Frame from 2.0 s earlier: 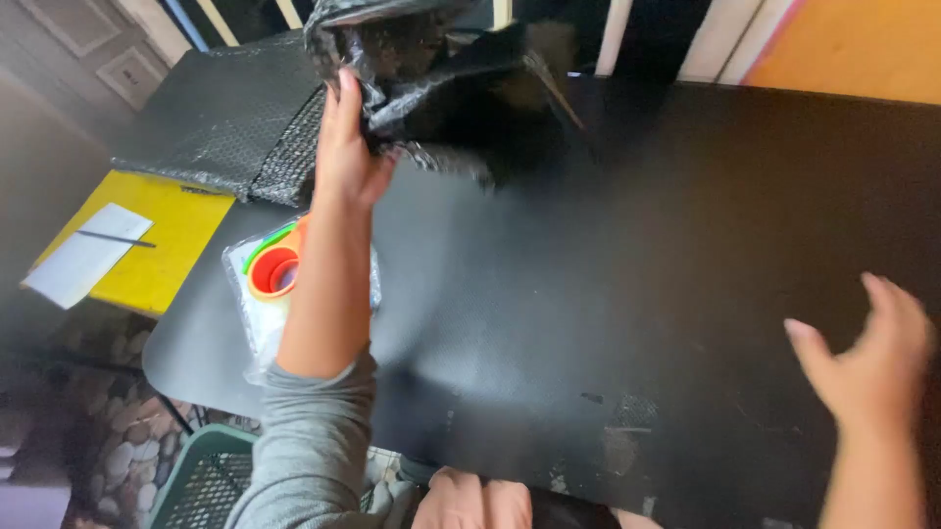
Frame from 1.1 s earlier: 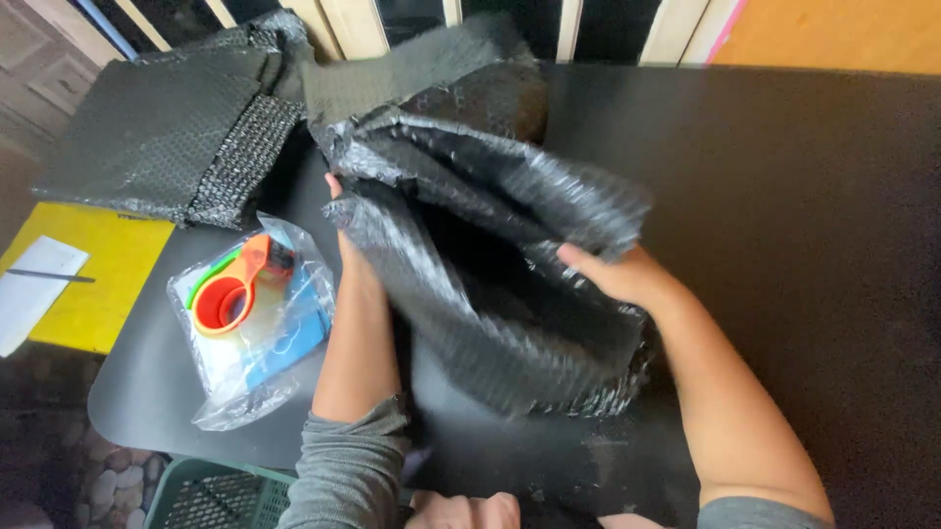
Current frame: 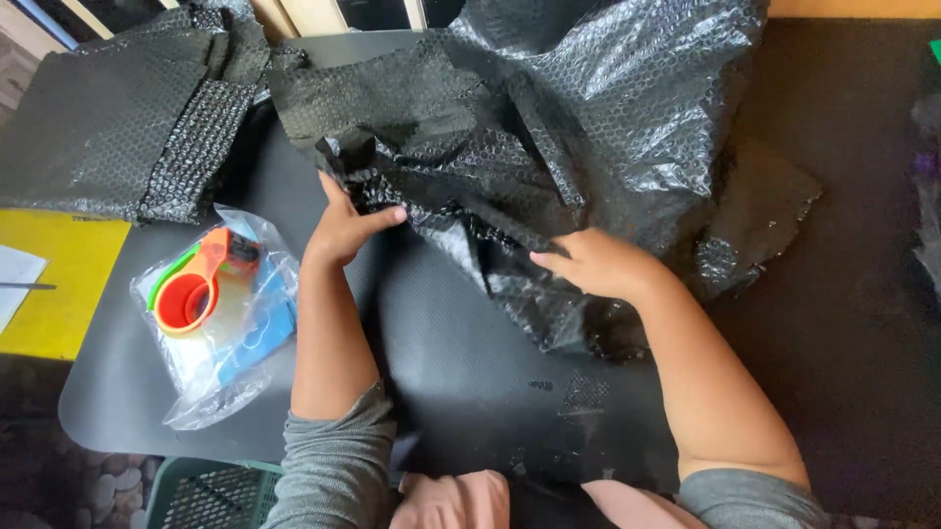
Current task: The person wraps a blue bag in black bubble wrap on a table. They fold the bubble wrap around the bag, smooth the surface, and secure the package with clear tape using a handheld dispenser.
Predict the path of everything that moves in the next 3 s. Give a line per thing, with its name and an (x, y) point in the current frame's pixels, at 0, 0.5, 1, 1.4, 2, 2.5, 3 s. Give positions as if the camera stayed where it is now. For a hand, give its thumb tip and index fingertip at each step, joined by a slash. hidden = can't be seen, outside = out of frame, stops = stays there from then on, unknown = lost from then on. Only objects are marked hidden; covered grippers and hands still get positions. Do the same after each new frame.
black bubble wrap sheet: (551, 162) (550, 141) (550, 156) (553, 155) (583, 181) (508, 199) (475, 200)
left hand: (408, 214)/(324, 163) (323, 164)/(321, 155) (430, 189)/(432, 183) (401, 179)/(409, 192) (275, 172)/(325, 151) (176, 148)/(144, 105) (41, 220)/(57, 234)
right hand: (542, 254)/(549, 264) (704, 134)/(632, 141) (527, 225)/(515, 257) (665, 147)/(615, 177) outside (892, 226)/outside (873, 203)/outside

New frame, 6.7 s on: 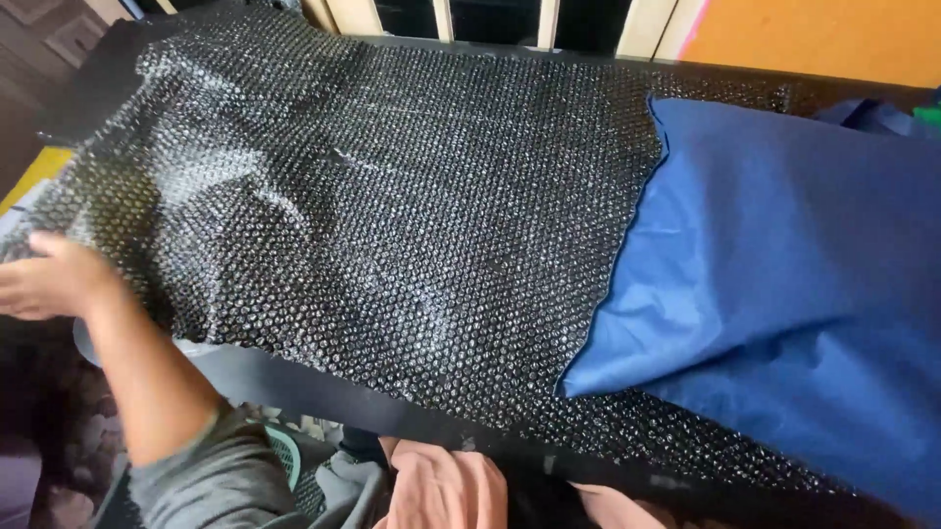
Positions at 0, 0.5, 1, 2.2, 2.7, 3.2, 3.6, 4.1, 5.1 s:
black bubble wrap sheet: (434, 228) (428, 221) (428, 221) (800, 293) (764, 289) (766, 279) (766, 279) (210, 230) (191, 231)
blue fabric bag: hidden (793, 283) (685, 190) (479, 213) (467, 216) (494, 228) (530, 216) (526, 209) (528, 205)
left hand: (40, 242)/outside (665, 370)/(650, 281) (394, 257)/(394, 201) (293, 237)/(266, 208) (282, 238)/(254, 210) (284, 238)/(262, 213) (280, 252)/(272, 220) (122, 292)/(78, 297) (0, 263)/(0, 256)

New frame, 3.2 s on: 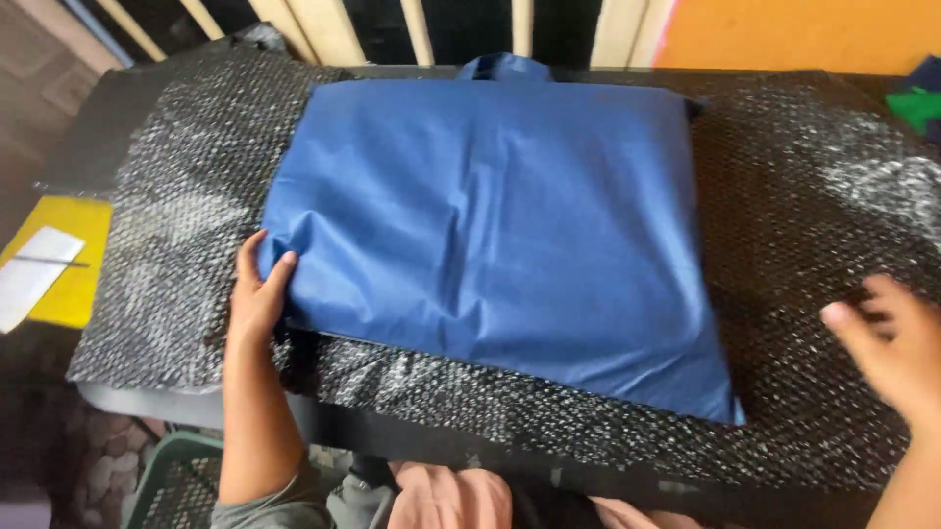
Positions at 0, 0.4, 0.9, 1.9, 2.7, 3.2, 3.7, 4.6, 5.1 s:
black bubble wrap sheet: (765, 264) (765, 264) (216, 256) (197, 259) (374, 257) (374, 260) (412, 204) (382, 194) (532, 379)
blue fabric bag: (493, 235) (527, 221) (523, 214) (525, 210) (570, 213) (580, 215) (594, 208) (578, 214) (578, 214)
left hand: (289, 258)/(266, 236) (285, 272)/(275, 241) (133, 323)/(89, 331) (13, 302)/(13, 296) (431, 364)/(443, 340) (302, 95)/(291, 98) (397, 53)/(375, 46) (426, 279)/(442, 233) (449, 302)/(436, 241)
right hand: (807, 323)/(829, 290) (764, 305)/(770, 290) unknown

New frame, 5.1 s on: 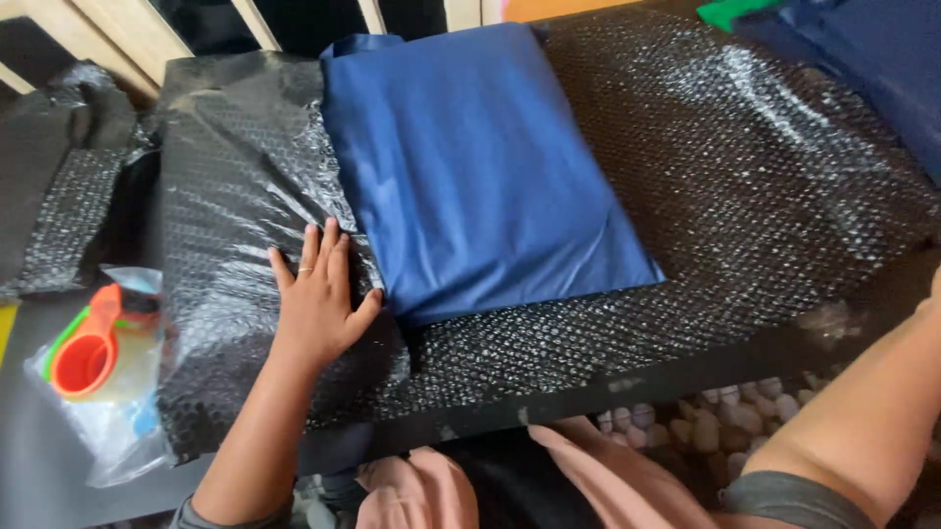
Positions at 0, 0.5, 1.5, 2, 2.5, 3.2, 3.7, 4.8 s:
black bubble wrap sheet: (485, 345) (491, 366) (389, 234) (390, 241) stops
left hand: (379, 292)/(347, 238) (381, 300)/(344, 242) (320, 261)/(303, 222) (309, 267)/(326, 229) (308, 270)/(327, 229) (305, 270)/(322, 230) (310, 270)/(323, 228) (231, 322)/(179, 275)

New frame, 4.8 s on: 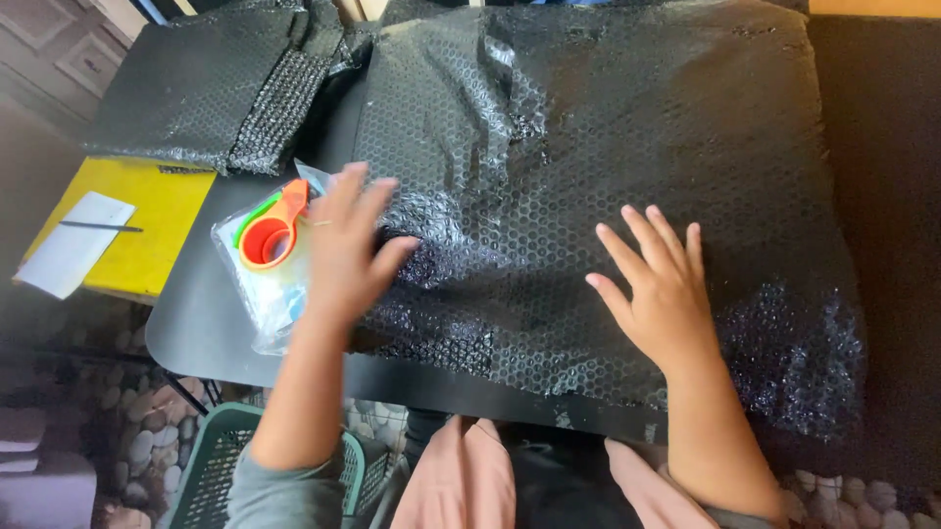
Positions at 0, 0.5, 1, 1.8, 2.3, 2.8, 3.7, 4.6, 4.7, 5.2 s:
orange tape dispenser: (273, 235) (273, 235) (273, 235) (281, 226) (393, 309) (590, 361) (601, 387) (586, 465) (585, 469) (507, 447)
strip of clear tape: hidden hidden hidden hidden hidden hidden hidden (676, 445) (668, 442) (644, 357)
left hand: (411, 240)/(388, 183) (481, 277)/(493, 246) (494, 269)/(492, 242) (309, 258)/(247, 210) (437, 357)/(379, 257) (598, 428)/(562, 319) (599, 463)/(558, 435) (559, 525)/(541, 497) (556, 522)/(533, 499) (485, 484)/(555, 444)
right hand: (587, 279)/(596, 233) (533, 266)/(528, 241) (510, 275)/(518, 233) (511, 275)/(504, 242) (516, 298)/(525, 243) (608, 353)/(634, 307) (645, 389)/(664, 382) (697, 424)/(719, 431) (682, 424)/(703, 430) (614, 449)/(643, 454)

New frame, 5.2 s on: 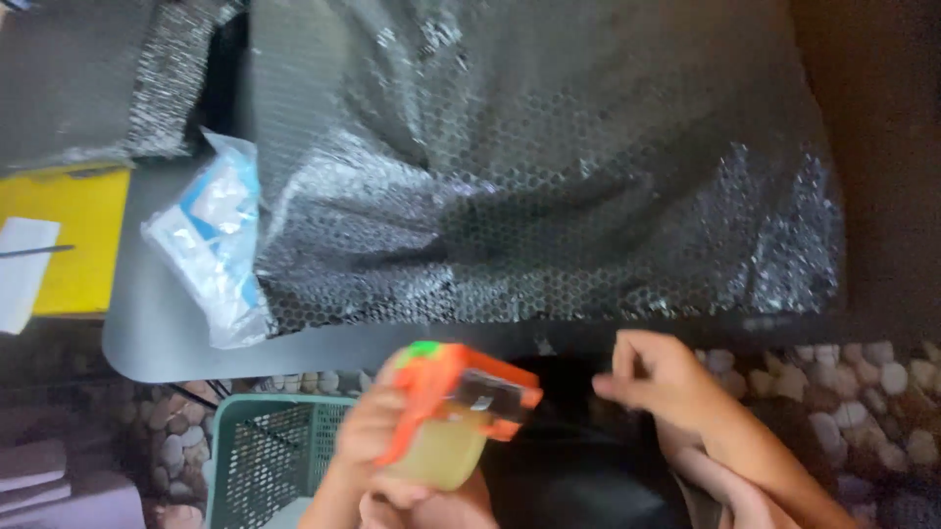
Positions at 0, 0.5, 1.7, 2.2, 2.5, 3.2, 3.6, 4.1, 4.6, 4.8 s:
black bubble wrap sheet: (537, 147) (537, 147) (498, 101) (520, 104) (505, 117) (496, 116) (486, 118) (492, 120) (500, 121) (483, 112)
orange tape dispenser: (448, 414) (166, 293) (166, 309) stops
strip of clear tape: (609, 277) (557, 175) (451, 112) (435, 118) outside outside outside outside hidden hidden
left hand: (421, 463)/(516, 392) (209, 315)/(177, 341) (394, 99)/(388, 88) (418, 101)/(419, 87) (414, 114)/(415, 90) (423, 119)/(426, 88) (421, 118)/(419, 91) (420, 119)/(420, 91) (416, 122)/(414, 93) (410, 161)/(405, 108)
right hand: (597, 372)/(627, 371) (542, 215)/(566, 145) (446, 152)/(453, 98) (438, 151)/(441, 85) outside outside outside (408, 14)/outside (440, 67)/(425, 2) (604, 231)/(587, 194)

